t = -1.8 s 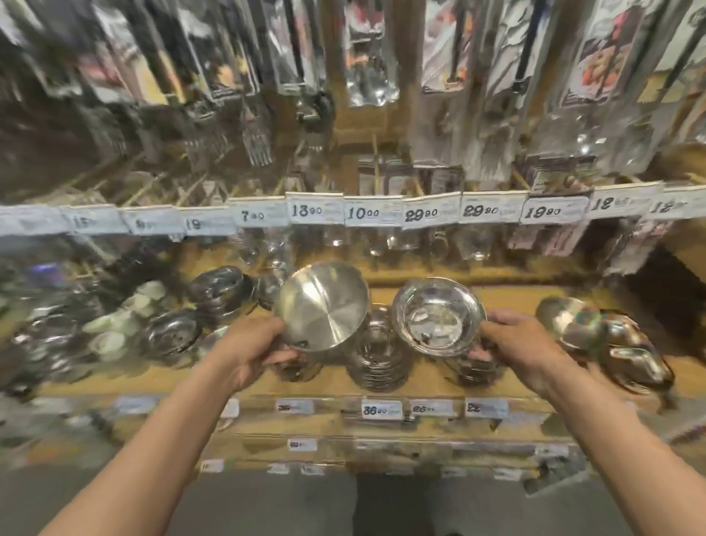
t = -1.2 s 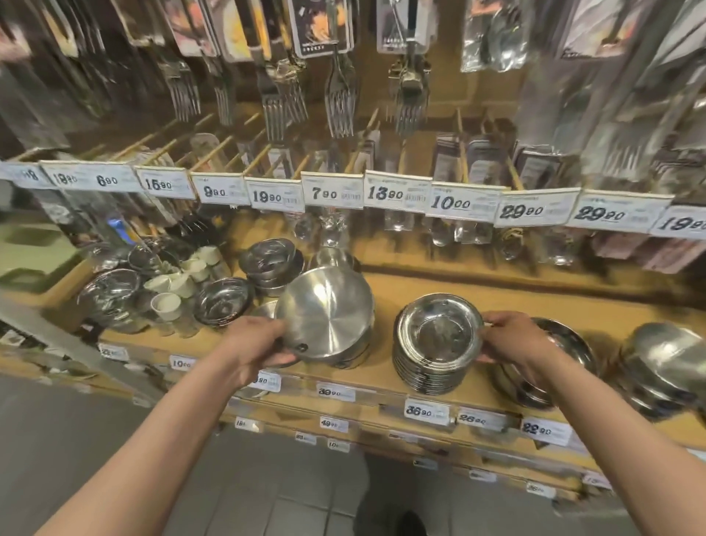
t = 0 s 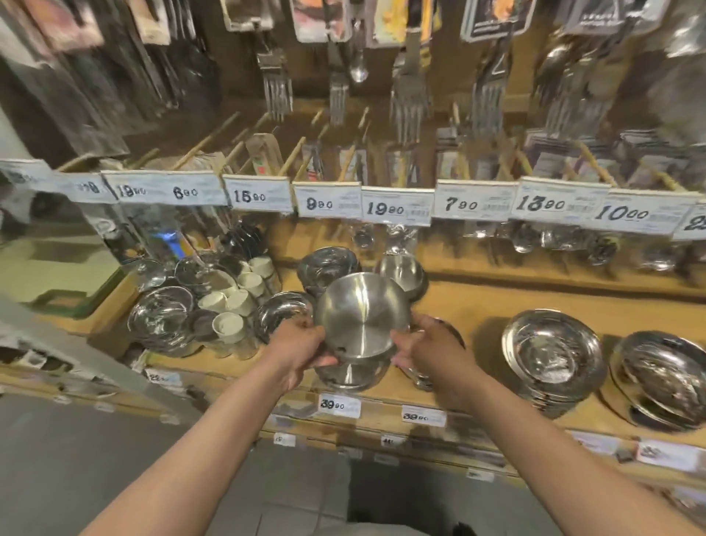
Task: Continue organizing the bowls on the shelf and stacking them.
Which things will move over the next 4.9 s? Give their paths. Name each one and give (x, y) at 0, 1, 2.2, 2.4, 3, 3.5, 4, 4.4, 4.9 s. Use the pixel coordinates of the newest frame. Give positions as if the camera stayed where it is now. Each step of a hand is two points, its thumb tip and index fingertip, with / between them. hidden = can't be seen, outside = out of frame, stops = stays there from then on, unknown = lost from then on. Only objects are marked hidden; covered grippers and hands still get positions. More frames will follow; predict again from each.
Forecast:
wide brushed steel bowl: (363, 316) (354, 343) (352, 343) (353, 343) (355, 345) (347, 343) (348, 343) (357, 352) (357, 352)
small polished steel bowl: (284, 315) (284, 315) (284, 315) (284, 315) (284, 315) (287, 318) (285, 312) (296, 295) (376, 308)
medium polished steel bowl: hidden hidden hidden hidden hidden (286, 326) (285, 320) (294, 302) (380, 312)
left hand: (330, 338)/(329, 333) (322, 364)/(316, 355) (318, 352)/(308, 355) (317, 351)/(310, 361) (308, 343)/(307, 362) (285, 336)/(283, 347) (281, 334)/(285, 337) (278, 321)/(284, 320) (357, 333)/(370, 331)
right hand: (386, 334)/(391, 320) (362, 368)/(384, 352) (374, 366)/(377, 371) (375, 369)/(377, 374) (379, 364)/(385, 384) (375, 334)/(366, 341) (370, 326)/(359, 330) (341, 303)/(346, 297) (413, 310)/(413, 299)

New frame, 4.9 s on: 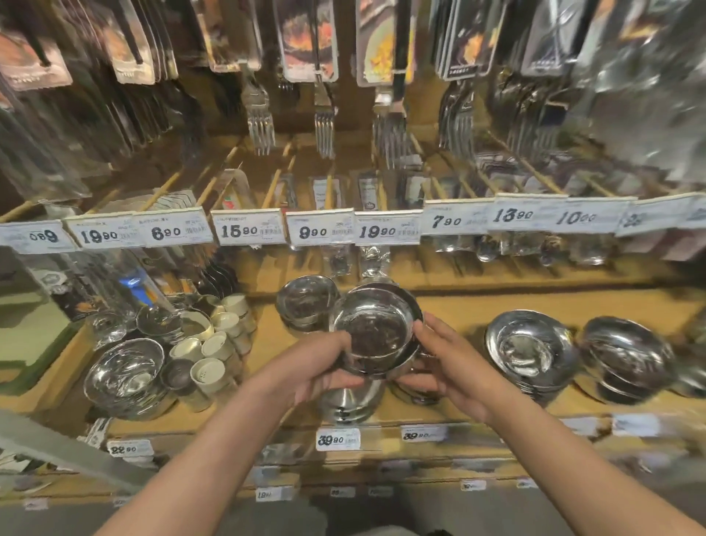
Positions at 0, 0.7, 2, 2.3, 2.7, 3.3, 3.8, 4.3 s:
small polished steel bowl: (373, 329) (495, 308) (552, 342) (555, 348) (565, 345) (657, 339) outside (683, 315)
medium polished steel bowl: (384, 332) (615, 352) (635, 336) (637, 340) (631, 342) (646, 348) stops
left hand: (358, 357)/(369, 353) (476, 331)/(479, 320) (556, 368)/(552, 360) (556, 377)/(552, 367) (567, 374)/(567, 369) (660, 364)/(660, 362) outside (665, 310)/(672, 319)
right hand: (410, 325)/(403, 316) (663, 377)/(645, 369) (682, 344)/(667, 336) (687, 352)/(671, 348) (679, 341)/(664, 344) outside outside outside

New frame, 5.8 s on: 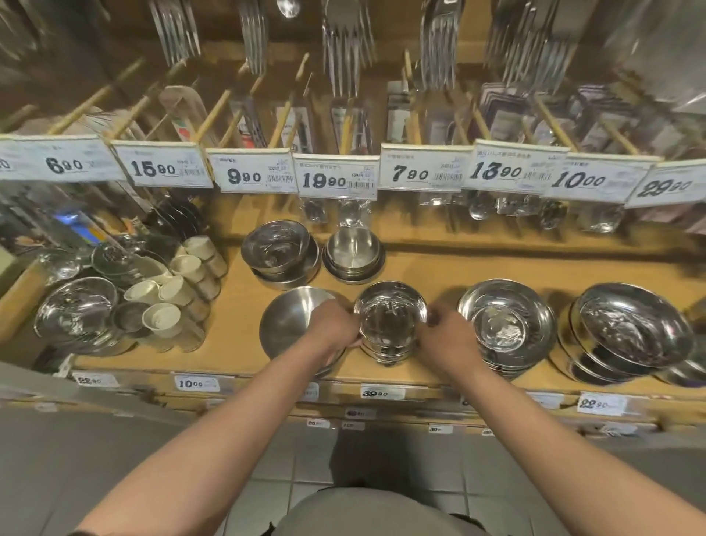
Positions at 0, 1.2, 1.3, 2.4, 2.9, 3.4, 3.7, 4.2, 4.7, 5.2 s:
small brushed steel bowl: (353, 249) (353, 249) (353, 249) (353, 249) (358, 255) (374, 252) (378, 253) (422, 250) (433, 264) (417, 264)
small polished steel bowl: hidden hidden hidden hidden hidden (350, 267) (350, 267) (361, 267) (365, 266) (337, 250)
left hand: (357, 316)/(364, 322) (360, 323)/(365, 326) (361, 322)/(366, 326) (252, 290)/(260, 287) (258, 288)/(266, 284) (267, 266)/(276, 264) (295, 268)/(303, 263) (331, 269)/(330, 268) (346, 268)/(339, 267) (317, 264)/(321, 260)
right hand: (417, 317)/(421, 315) (426, 321)/(424, 324) (427, 322)/(424, 325) (371, 241)/(376, 243) (377, 256)/(382, 259) (389, 251)/(391, 251) (381, 242)/(386, 247) (446, 248)/(442, 241) (454, 269)/(445, 266) (436, 281)/(434, 259)

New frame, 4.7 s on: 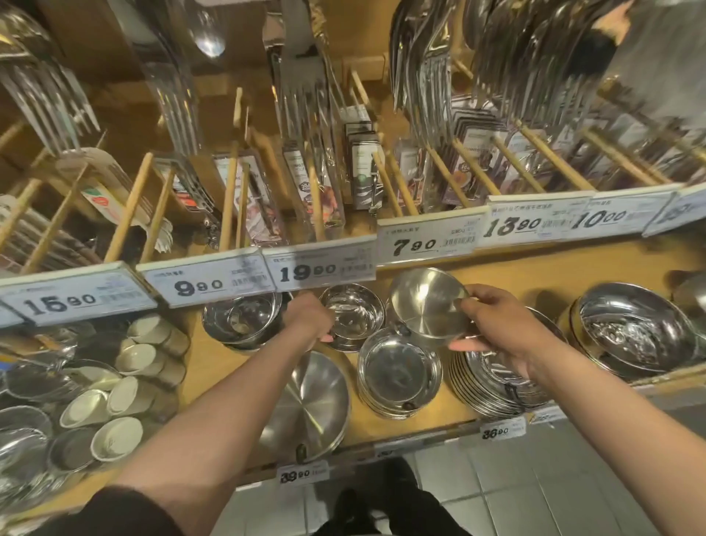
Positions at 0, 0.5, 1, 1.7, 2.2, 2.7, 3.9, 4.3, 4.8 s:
small brushed steel bowl: (429, 304) (417, 316) (476, 325) (517, 337) (534, 332) (588, 328) outside outside outside
small polished steel bowl: (351, 312) (321, 309) (358, 330) (392, 344) (401, 363) (419, 369) (428, 368) stops
left hand: (330, 316)/(322, 317) (300, 329)/(304, 323) (331, 364)/(342, 354) (374, 365)/(379, 354) (386, 389)/(386, 377) (397, 354)/(355, 352) outside outside/(701, 297) outside
right hand: (454, 306)/(443, 304) (443, 332)/(435, 305) (508, 344)/(494, 318) (547, 355)/(530, 334) (568, 353)/(543, 330) (622, 344)/(595, 319) outside outside outside

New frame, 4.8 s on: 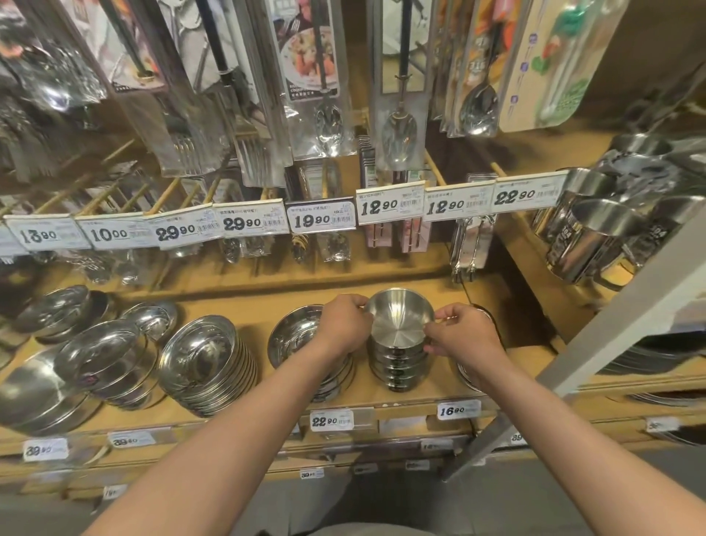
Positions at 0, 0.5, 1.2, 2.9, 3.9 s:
small brushed steel bowl: (398, 317) (398, 319) (396, 319) (413, 285) (412, 285)
stack of small brushed steel bowls: (398, 364) (398, 364) (399, 365) (413, 327) (412, 327)
left hand: (364, 314)/(378, 311) (370, 310)/(373, 315) (367, 349)/(390, 354) (387, 290)/(398, 293) (380, 280)/(397, 287)
right hand: (422, 328)/(429, 318) (422, 325)/(430, 317) (428, 333)/(412, 336) (443, 273)/(431, 274) (442, 274)/(432, 279)

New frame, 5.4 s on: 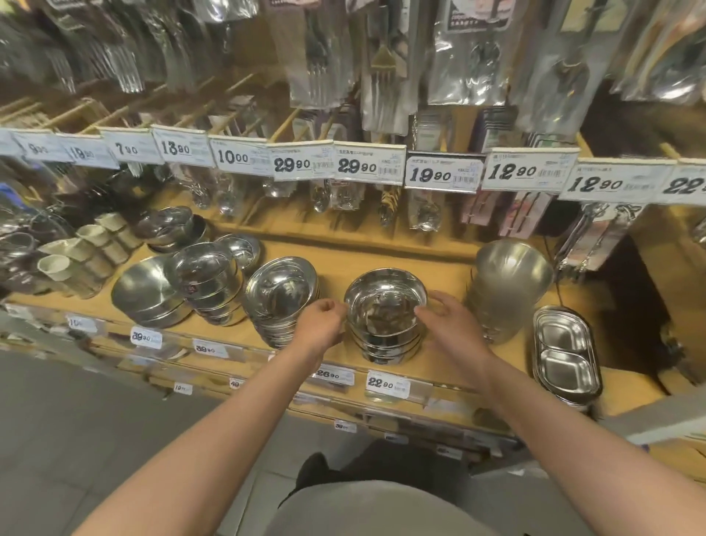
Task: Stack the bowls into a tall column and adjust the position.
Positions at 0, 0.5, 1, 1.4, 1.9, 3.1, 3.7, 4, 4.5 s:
medium polished steel bowl: (386, 303) (386, 303) (388, 303) (391, 284) (393, 277) stops
stack of polished steel bowls: (387, 341) (387, 341) (386, 341) (389, 319) (393, 313) (409, 313) stops
left hand: (344, 308)/(350, 312) (352, 310)/(348, 307) (352, 297)/(367, 307) (356, 289)/(372, 294) (358, 287)/(375, 289) (250, 290)/(254, 284) (250, 293)/(244, 303) (253, 290)/(258, 288) (247, 285)/(251, 293)
right hand: (418, 305)/(424, 286) (418, 309)/(419, 294) (423, 304)/(416, 301) (429, 286)/(418, 285) (428, 284)/(419, 282) (300, 296)/(311, 274) (307, 296)/(307, 280) (310, 297)/(319, 275) (310, 288)/(311, 290)

